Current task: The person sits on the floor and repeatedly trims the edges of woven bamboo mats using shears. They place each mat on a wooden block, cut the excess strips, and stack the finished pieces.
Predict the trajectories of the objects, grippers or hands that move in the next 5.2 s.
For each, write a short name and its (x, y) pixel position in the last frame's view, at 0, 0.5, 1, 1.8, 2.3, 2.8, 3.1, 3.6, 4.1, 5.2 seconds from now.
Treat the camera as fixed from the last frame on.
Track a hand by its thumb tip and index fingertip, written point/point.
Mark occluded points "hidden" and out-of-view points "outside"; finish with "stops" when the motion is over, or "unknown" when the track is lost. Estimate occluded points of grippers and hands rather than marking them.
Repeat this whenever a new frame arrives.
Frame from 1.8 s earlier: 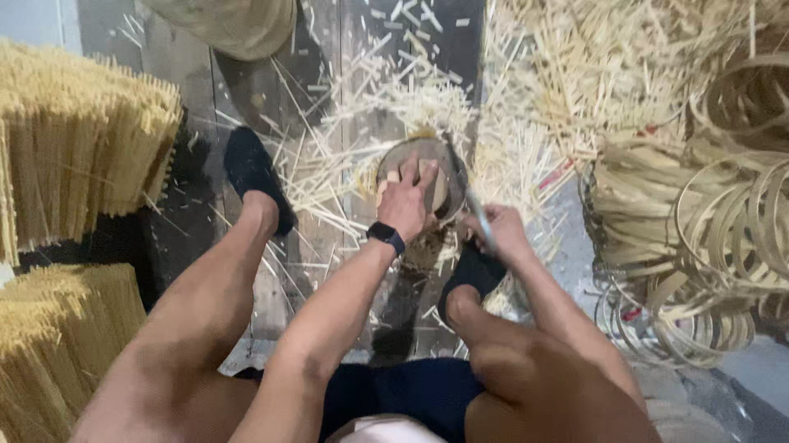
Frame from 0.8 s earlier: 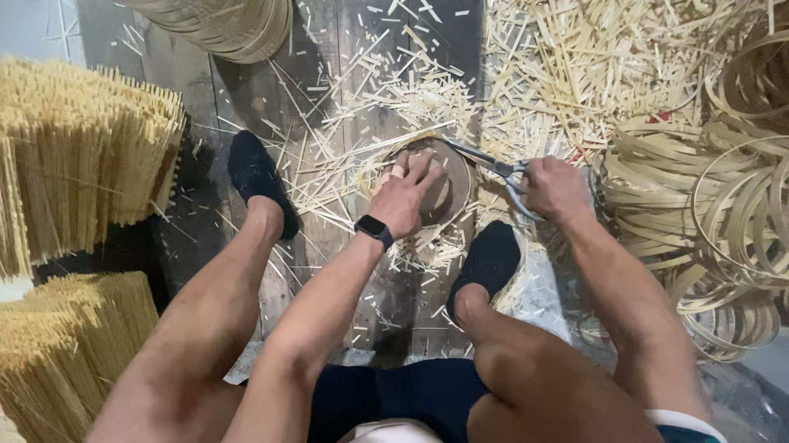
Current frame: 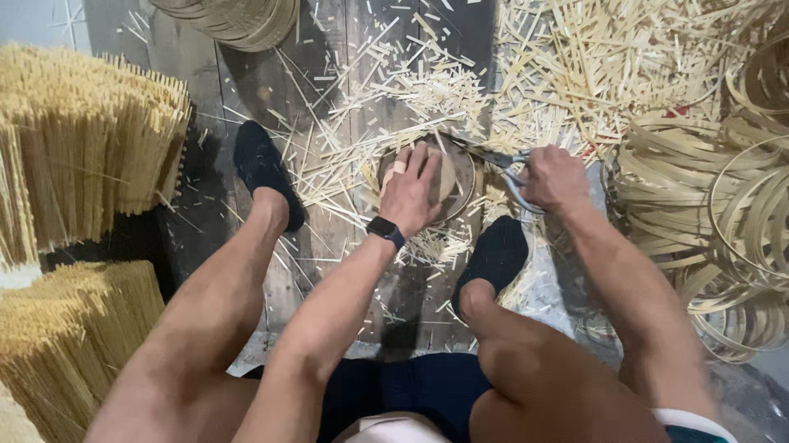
large metal shears: (503, 161) (502, 159) (499, 158) (499, 159) (492, 155) (493, 159) (545, 135) (570, 132) stops
round wooden mold with knob: (429, 178) (426, 175) (430, 174) (427, 176) (429, 178) (428, 181) (429, 180) (436, 174) (453, 177) (452, 187)
round woven bamboo tray: (429, 178) (426, 175) (430, 174) (427, 175) (430, 178) (429, 180) (430, 179) (437, 174) (452, 177) (452, 187)
left hand: (437, 207)/(435, 152) (456, 196)/(411, 145) (449, 211)/(436, 150) (452, 203)/(426, 147) (436, 216)/(450, 161) (425, 222)/(455, 175) (434, 221)/(453, 166) (419, 139)/(412, 127) (438, 153)/(424, 133) (411, 192)/(407, 192)
right hand: (518, 174)/(539, 164) (511, 175)/(537, 159) (506, 180)/(535, 159) (511, 182)/(536, 162) (504, 177)/(531, 156) (508, 178)/(525, 158) (538, 160)/(555, 154) (487, 139)/(488, 122) (596, 87)/(590, 86) (497, 194)/(500, 196)

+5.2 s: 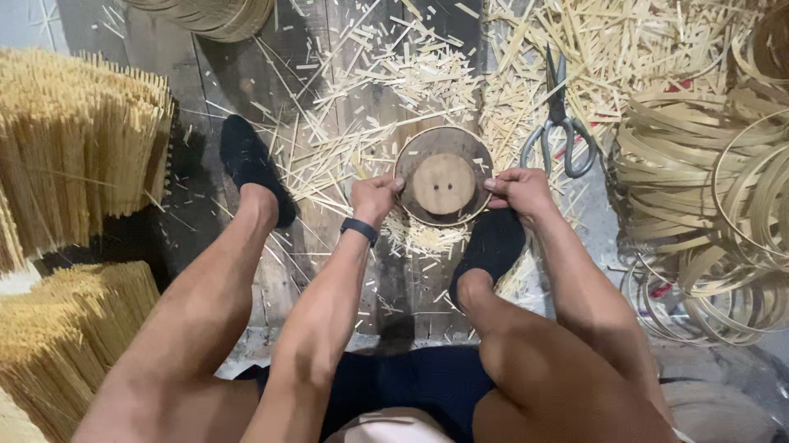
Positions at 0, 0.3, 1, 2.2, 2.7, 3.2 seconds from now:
round wooden mold with knob: (444, 176) (445, 169) (449, 163) (491, 167) (457, 190) (458, 177)
round woven bamboo tray: (444, 176) (445, 171) (438, 154) (413, 77) hidden hidden
left hand: (401, 182)/(397, 183) (402, 182)/(409, 187) (421, 174)/(412, 157) (398, 150)/(420, 132) outside outside
right hand: (489, 182)/(493, 184) (493, 186)/(491, 190) (444, 193)/(485, 141) (525, 173)/(503, 160) (519, 173)/(488, 183) (502, 170)/(496, 176)

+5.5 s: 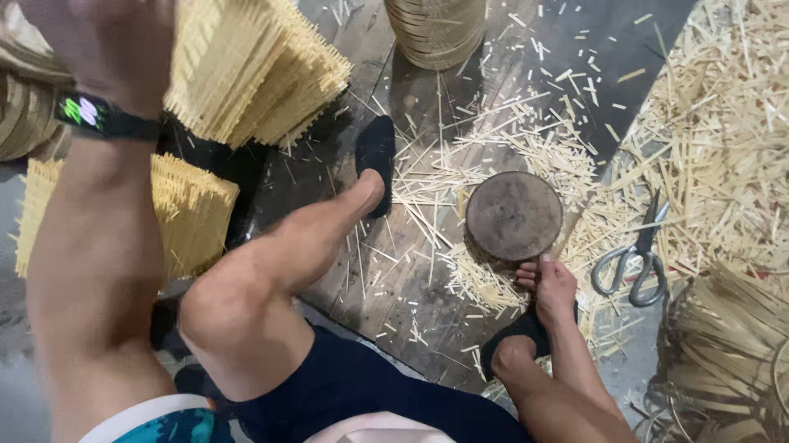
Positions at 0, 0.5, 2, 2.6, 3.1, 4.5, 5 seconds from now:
square woven bamboo mat: hidden (485, 103) (523, 218) (543, 238) stops
bamboo hoop: hidden hidden hidden outside (620, 314) (588, 342) (572, 272)
left hand: (182, 12)/(172, 18) (400, 39)/(405, 45) (469, 205)/(454, 190) (480, 186)/(465, 163) (627, 244)/(632, 247) (575, 235)/(577, 280) (542, 187)/(538, 212)
right hand: (546, 257)/(532, 261) (565, 263)/(546, 260) (570, 244)/(587, 240) outside (667, 398)/(682, 357) (595, 279)/(609, 263) (688, 255)/(651, 266)

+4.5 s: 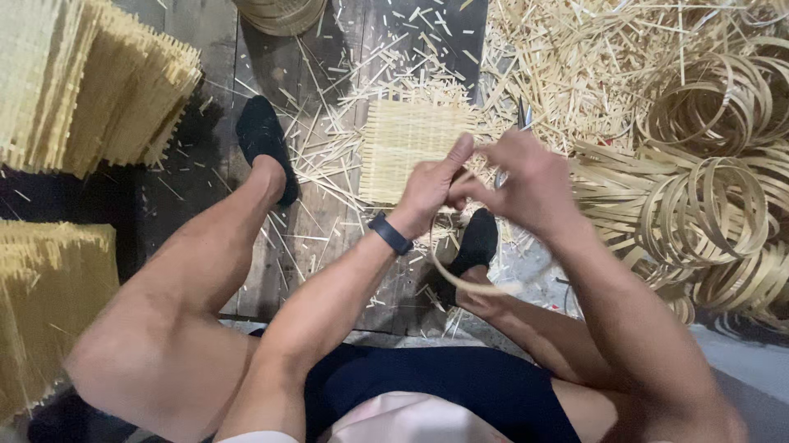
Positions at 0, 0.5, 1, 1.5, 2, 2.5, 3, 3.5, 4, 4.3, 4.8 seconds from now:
square woven bamboo mat: (413, 150) (413, 150) (413, 150) (413, 150) (413, 150) (413, 150) (413, 150) (434, 144) (423, 144) (423, 148) (419, 158)
bamboo hoop: (491, 228) (458, 175) (453, 178) (422, 164) (422, 162) (424, 164) (423, 169) (429, 162) (420, 161) (417, 167) (410, 172)
left hand: (448, 138)/(465, 181) (404, 103)/(410, 129) (405, 104)/(396, 124) (379, 152)/(374, 145) (379, 158)/(373, 149) (378, 163)/(371, 154) (378, 166)/(371, 158) (418, 120)/(417, 119) (415, 117)/(414, 121) (412, 127)/(410, 127) (404, 129)/(400, 131)
right hand: (476, 168)/(482, 149) (538, 121)/(515, 143) (507, 131)/(511, 165) (469, 164)/(473, 161) (467, 162)/(471, 160) (468, 162)/(472, 162) (463, 166)/(468, 167) (398, 216)/(399, 179) (431, 123)/(428, 117) (431, 123)/(428, 122) (430, 113)/(428, 120)

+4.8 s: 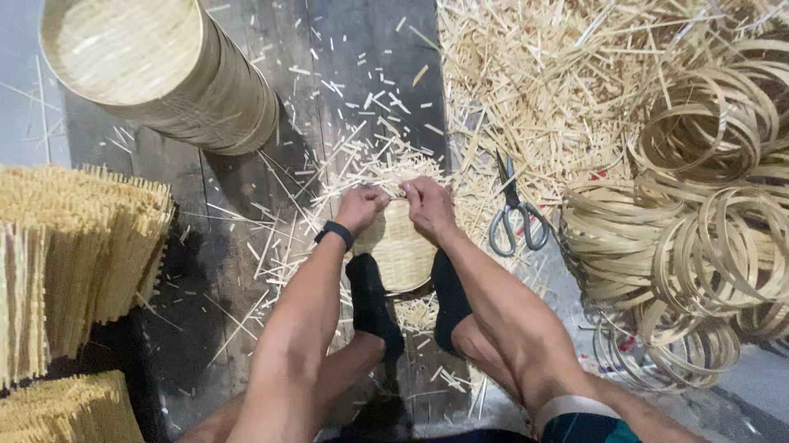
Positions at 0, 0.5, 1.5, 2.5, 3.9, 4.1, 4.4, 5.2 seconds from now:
large metal shears: (512, 199) (512, 199) (512, 199) (516, 207) (478, 252) (476, 250) (461, 239) (462, 234)
square woven bamboo mat: (397, 240) (398, 246) (411, 252) (420, 255) (410, 258) stops
bamboo hoop: (397, 242) (398, 246) (407, 254) (421, 258) (410, 257) stops
left hand: (385, 198)/(382, 199) (359, 227)/(360, 237) (395, 300)/(399, 291) (441, 282)/(407, 235) (435, 285)/(415, 233) (433, 286)/(417, 235) (426, 293)/(423, 239) (429, 289)/(411, 236)
right hand: (405, 185)/(405, 189) (356, 209)/(380, 209) (433, 279)/(441, 232) (510, 251)/(531, 230) (486, 267)/(492, 259) (480, 267)/(492, 257) (480, 252)/(495, 241) (478, 252)/(496, 235)

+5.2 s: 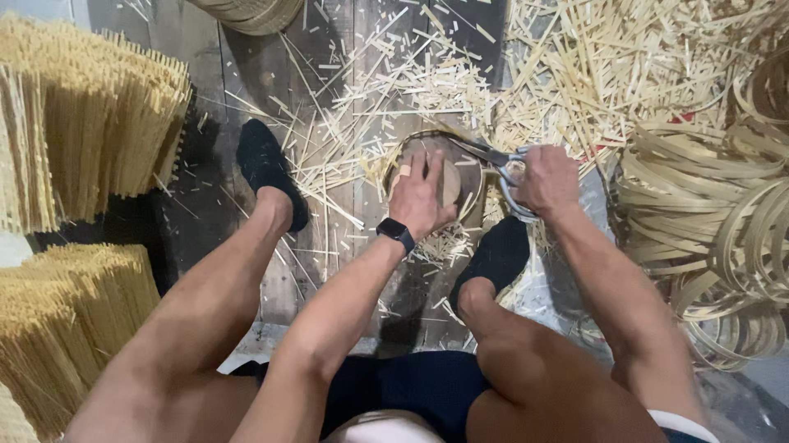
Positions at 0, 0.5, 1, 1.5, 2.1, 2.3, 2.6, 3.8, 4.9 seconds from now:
large metal shears: (498, 159) (505, 159) (498, 168) (496, 168) (490, 164) (501, 168) (494, 168) (503, 182) (489, 170)
left hand: (449, 212)/(438, 150) (440, 220)/(445, 158) (433, 222)/(436, 157) (433, 223)/(429, 159) (442, 221)/(434, 159) (445, 218)/(422, 158) (446, 220)/(432, 157) (453, 216)/(435, 157) (439, 238)/(451, 174)
right hand: (512, 180)/(538, 164) (509, 183)/(544, 162) (516, 181)/(533, 176) (512, 182)/(533, 166) (506, 186)/(531, 167) (517, 183)/(537, 169) (512, 182)/(531, 167) (518, 199)/(535, 194) (510, 182)/(528, 171)

